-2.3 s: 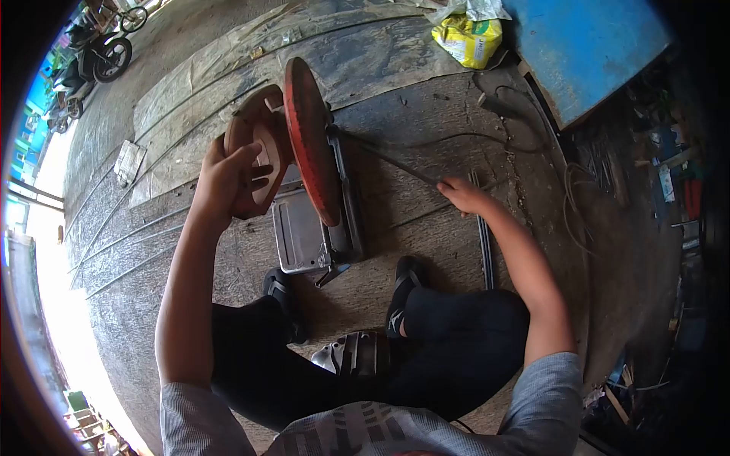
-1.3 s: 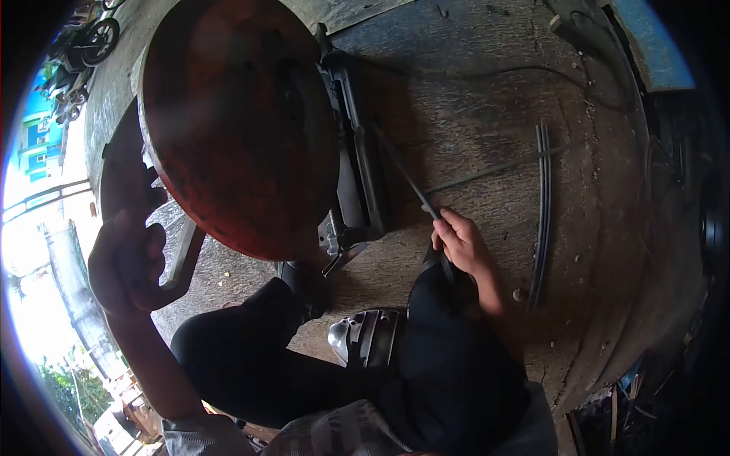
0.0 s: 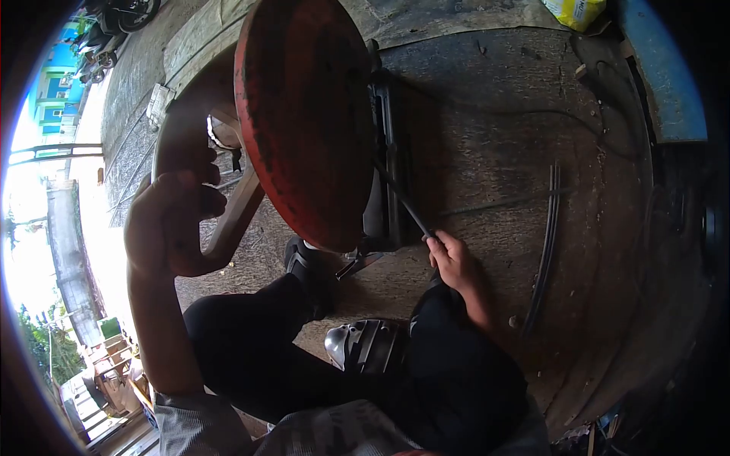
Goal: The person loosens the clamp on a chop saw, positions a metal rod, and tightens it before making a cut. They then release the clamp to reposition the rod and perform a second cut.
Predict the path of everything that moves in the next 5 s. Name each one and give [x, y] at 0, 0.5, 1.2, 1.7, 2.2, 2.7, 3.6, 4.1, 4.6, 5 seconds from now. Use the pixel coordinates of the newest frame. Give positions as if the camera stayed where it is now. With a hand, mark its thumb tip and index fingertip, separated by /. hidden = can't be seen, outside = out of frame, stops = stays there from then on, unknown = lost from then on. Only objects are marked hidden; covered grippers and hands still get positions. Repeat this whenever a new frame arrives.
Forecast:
chop saw with red blade guard: [300, 148] [303, 144] [306, 140] [304, 141] [306, 139] stops
right hand: [430, 238]/[427, 246] [431, 236]/[433, 246] [426, 238]/[428, 233] [427, 237]/[431, 229] [426, 236]/[426, 238] [425, 239]/[428, 230] [425, 239]/[421, 233] [423, 241]/[426, 231] stops

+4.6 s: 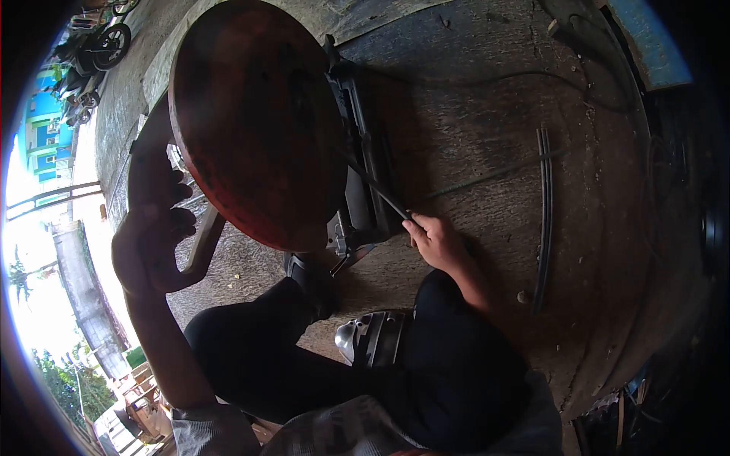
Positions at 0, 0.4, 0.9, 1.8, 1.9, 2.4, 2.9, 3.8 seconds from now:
left hand: [152, 211]/[172, 181] [164, 217]/[172, 193] [152, 209]/[170, 181] [174, 223]/[172, 195] [178, 224]/[173, 197] [153, 202]/[167, 180] [173, 215]/[176, 188] unknown

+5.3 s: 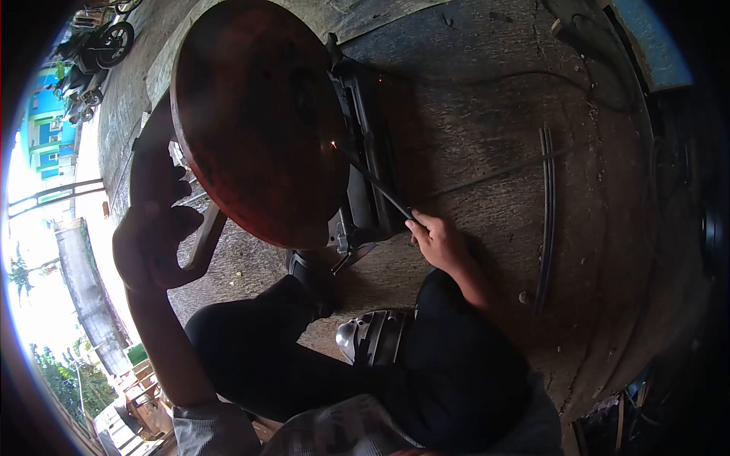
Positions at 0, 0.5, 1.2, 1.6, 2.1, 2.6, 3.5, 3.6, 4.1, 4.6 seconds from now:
left hand: [159, 207]/[176, 184] [175, 210]/[178, 183] [172, 209]/[177, 180] unknown

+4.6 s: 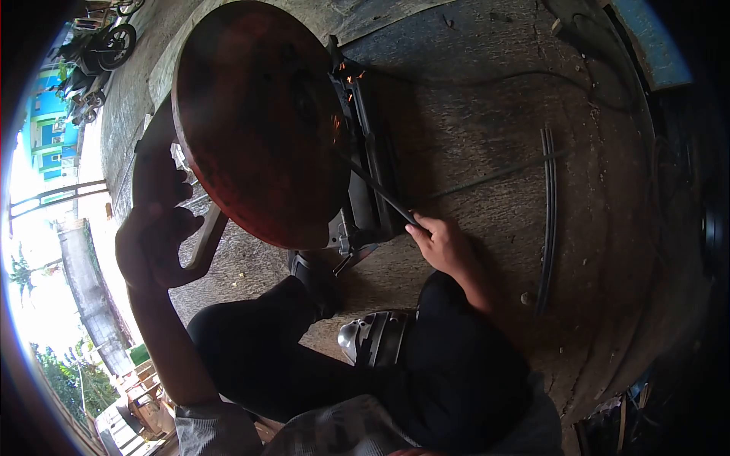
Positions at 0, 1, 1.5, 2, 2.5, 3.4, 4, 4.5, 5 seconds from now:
chop saw with red blade guard: hidden hidden [259, 145] [259, 144] [259, 145] [262, 166] [258, 170] stops
right hand: [410, 227]/[412, 214] [408, 225]/[408, 224] [408, 225]/[408, 218] [408, 224]/[410, 212] [408, 226]/[410, 230] [412, 218]/[408, 218] [409, 222]/[409, 222] [407, 222]/[410, 214] [408, 222]/[408, 220]

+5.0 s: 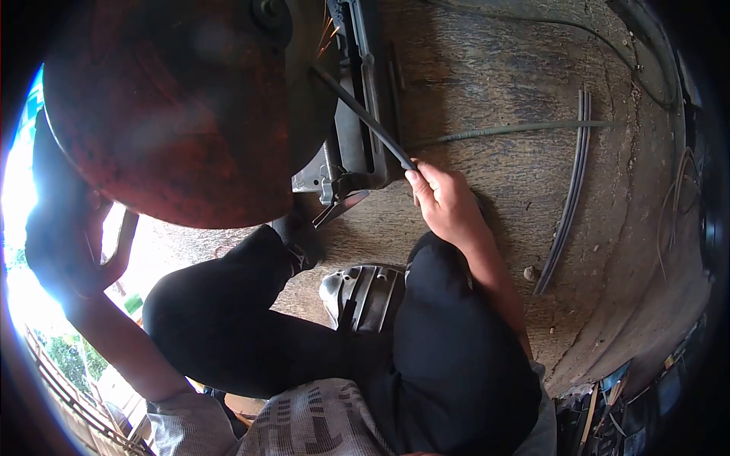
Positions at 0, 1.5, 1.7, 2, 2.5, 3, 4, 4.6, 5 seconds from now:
dark metal rod: [388, 141] [390, 142] [389, 141] [390, 139] [389, 142] [402, 144] [390, 144] [394, 141] [396, 140]
left hand: [116, 192]/[131, 171] [98, 194]/[110, 173] [93, 197]/[104, 177] [88, 195]/[100, 174] [102, 209]/[97, 188] [86, 195]/[76, 176] [98, 200]/[89, 179] [105, 201]/[97, 179] [108, 207]/[101, 183]
right hand: [412, 175]/[412, 171] [411, 174]/[411, 181] [411, 175]/[410, 173] [413, 173]/[416, 162] [410, 175]/[411, 186] [421, 171]/[415, 178] [409, 175]/[414, 165] [414, 175]/[422, 160] [417, 170]/[419, 163]

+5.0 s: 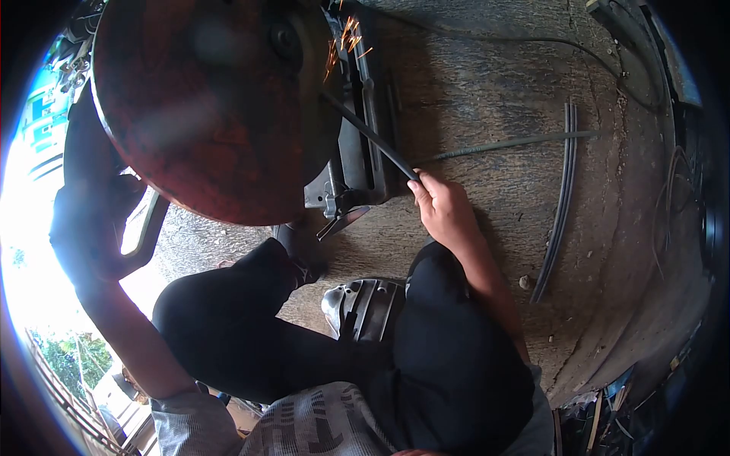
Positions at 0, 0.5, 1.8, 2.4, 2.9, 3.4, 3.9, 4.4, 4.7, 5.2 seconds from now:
left hand: [134, 203]/[130, 180] [136, 208]/[130, 185] [142, 211]/[131, 185] [145, 208]/[133, 183] [144, 205]/[133, 178] [145, 199]/[133, 174] [142, 198]/[132, 171] [139, 197]/[131, 170] [138, 193]/[129, 168] [135, 187]/[129, 164]

